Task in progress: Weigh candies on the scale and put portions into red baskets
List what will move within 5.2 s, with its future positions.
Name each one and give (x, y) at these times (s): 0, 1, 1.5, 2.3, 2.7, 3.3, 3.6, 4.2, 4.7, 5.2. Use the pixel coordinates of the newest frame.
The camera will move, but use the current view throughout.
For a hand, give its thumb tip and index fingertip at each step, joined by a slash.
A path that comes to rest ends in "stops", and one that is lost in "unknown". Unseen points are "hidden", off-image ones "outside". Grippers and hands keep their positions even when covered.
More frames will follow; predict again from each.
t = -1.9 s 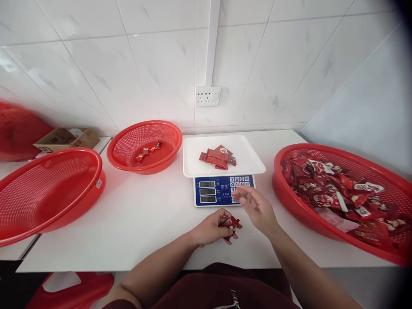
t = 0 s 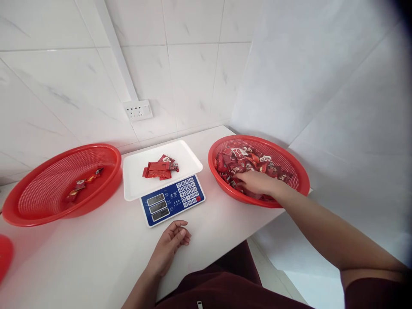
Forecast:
small bright red candy: hidden hidden hidden hidden hidden hidden hidden (180, 226) (186, 226) (175, 211)
left hand: (185, 228)/(187, 225) (193, 236)/(193, 231) (194, 239)/(194, 232) (194, 238)/(194, 231) (195, 240)/(195, 233) (195, 240)/(196, 233) (193, 238)/(194, 232) (182, 229)/(181, 227) (189, 228)/(186, 230) (172, 218)/(171, 217)
right hand: (240, 183)/(234, 184) (254, 169)/(247, 169) (252, 165)/(247, 165) (244, 170)/(238, 162) (241, 166)/(240, 167) (241, 174)/(238, 176) (247, 169)/(241, 168) (182, 230)/(180, 224) (190, 228)/(189, 227) (193, 225)/(190, 225)

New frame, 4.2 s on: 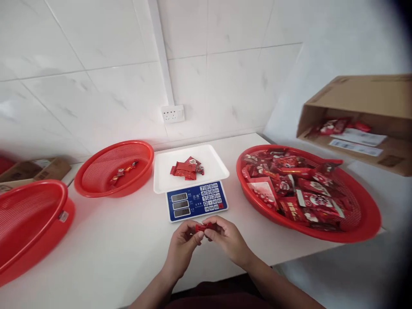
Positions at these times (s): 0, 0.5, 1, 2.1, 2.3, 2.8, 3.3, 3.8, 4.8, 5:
red plastic basket: (31, 227) (31, 227) (31, 227) (31, 227) (31, 227) (109, 174) (117, 172) stops
red packet with white emblem: (192, 161) (192, 161) (192, 161) (192, 161) (192, 161) (192, 161) (192, 161) (199, 168) hidden hidden
small bright red candy: (202, 227) (206, 229) (197, 211) (171, 180) (171, 180) (171, 180) (171, 180) hidden hidden hidden
left hand: (204, 230)/(202, 228) (211, 231)/(207, 233) (195, 217)/(193, 216) (148, 207)/(140, 194) (116, 195)/(100, 184) (124, 194)/(119, 187) (157, 184)/(152, 170) (203, 173)/(199, 165) (193, 176)/(190, 165) (195, 176)/(190, 167)
right hand: (204, 231)/(202, 225) (211, 232)/(210, 230) (214, 230)/(211, 229) (207, 241)/(203, 237) stops

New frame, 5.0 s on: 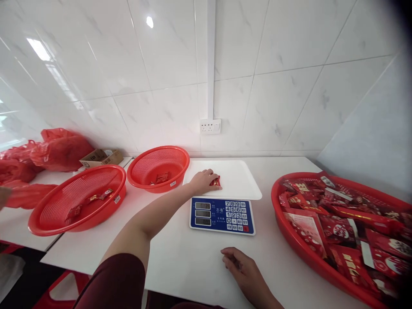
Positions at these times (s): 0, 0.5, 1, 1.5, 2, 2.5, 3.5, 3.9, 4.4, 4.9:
red plastic basket: (158, 169) (158, 169) (158, 169) (158, 169) (152, 163) stops
bunch of red wrapped candies: (214, 182) (190, 169) hidden hidden hidden (157, 173) stops
red packet with yellow circle: hidden hidden hidden hidden hidden hidden (219, 192) (221, 183) (216, 184) (216, 184)
red packet with black and white lettering: hidden hidden hidden hidden hidden hidden (196, 180) (191, 178) (217, 204) hidden
left hand: (222, 188)/(219, 178) (191, 158)/(189, 162) (190, 174)/(195, 166) (187, 167)/(185, 157) (173, 174)/(171, 163) (210, 194)/(211, 181) (191, 180)/(194, 175) (184, 179)/(188, 176) (211, 198)/(214, 198) (213, 202)/(217, 198)
right hand: (224, 257)/(221, 255) (224, 258)/(220, 256) (224, 257)/(220, 255) (224, 257)/(220, 255) (243, 257)/(234, 250) (361, 211)/(353, 203) (221, 187)/(220, 178) (225, 181)/(231, 174) (226, 202)/(221, 206) (393, 227)/(394, 215)

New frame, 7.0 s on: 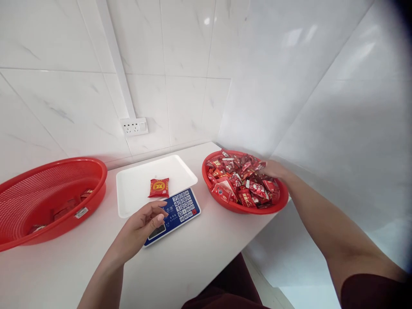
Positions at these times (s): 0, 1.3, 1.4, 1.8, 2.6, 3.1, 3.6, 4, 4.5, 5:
dark red packet with gold lettering: hidden (125, 196) (117, 196) (93, 202) (133, 195) (146, 189) (140, 195) stops
small red and white packet: hidden (182, 180) (175, 181) (167, 178) hidden hidden (177, 187) stops
slim maroon candy packet: hidden hidden hidden hidden hidden (109, 200) (101, 201) (182, 240) (183, 248) (186, 239)
left hand: (163, 214)/(167, 205) (124, 198)/(110, 184) (114, 198)/(100, 184) (83, 203)/(73, 195) (130, 201)/(118, 183) (118, 195)/(113, 185) (108, 198)/(97, 183) (185, 246)/(184, 220) (187, 253)/(181, 228) (161, 216)/(150, 201)
right hand: (257, 172)/(256, 168) (169, 189)/(172, 181) (166, 188)/(169, 177) (163, 180)/(155, 174) (141, 198)/(136, 195) (148, 193)/(151, 197) (170, 204)/(167, 202) (193, 244)/(181, 236) (186, 246)/(188, 258) (190, 235)/(187, 246)

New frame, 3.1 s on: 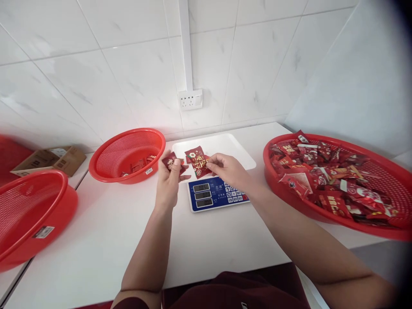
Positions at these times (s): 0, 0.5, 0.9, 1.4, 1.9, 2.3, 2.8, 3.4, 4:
dark red packet with gold lettering: (198, 161) (188, 167) stops
slim maroon candy packet: (174, 163) (169, 163) (236, 218) (233, 225) (236, 218) (236, 219) stops
small orange-red candy: hidden hidden (180, 165) (180, 165) (180, 165) (183, 161) (185, 157) (189, 157) hidden
left hand: (182, 160)/(176, 151) (176, 161)/(166, 146) (240, 225)/(239, 200) (238, 231)/(230, 206) (215, 190)/(204, 173) (209, 166)/(193, 149) (187, 158)/(188, 149) (192, 159)/(192, 151) (238, 169)/(239, 167)
right hand: (205, 165)/(208, 169) (227, 180)/(222, 177) (251, 227)/(234, 214) (237, 225)/(238, 236) (242, 216)/(236, 225) (243, 218)/(235, 226) (241, 219)/(233, 225) stops

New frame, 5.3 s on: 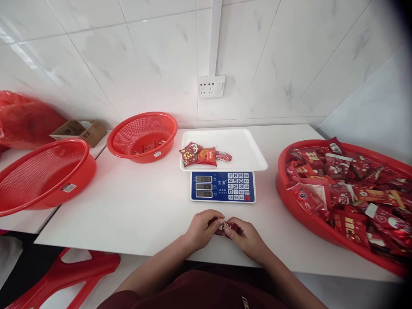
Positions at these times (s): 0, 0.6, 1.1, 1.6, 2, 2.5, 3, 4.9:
red plastic basket: (142, 137) (142, 137) (142, 137) (142, 137) (142, 137) (142, 137) (142, 137) (77, 154)
red plastic basket: (44, 176) (44, 176) (44, 176) (44, 176) (44, 176) (44, 176) (32, 179) (130, 231)
bunch of red wrapped candies: (148, 148) (148, 148) (148, 148) (148, 148) (148, 148) (148, 148) (148, 148) (99, 153)
slim maroon candy packet: (223, 227) (211, 216) (211, 215) (218, 221) (216, 222) (214, 221) (212, 222) (210, 223)
left hand: (222, 219)/(225, 219) (214, 214)/(215, 211) (215, 216)/(213, 206) (219, 222)/(220, 213) (216, 219)/(218, 214) (167, 187)/(164, 177) (86, 183)/(84, 184) (104, 158)/(94, 161)
right hand: (224, 227)/(226, 234) (216, 210)/(221, 223) (214, 211)/(220, 236) (221, 217)/(223, 239) (217, 221)/(220, 240) (216, 220)/(216, 237) (213, 223)/(214, 238) (209, 227)/(215, 236)

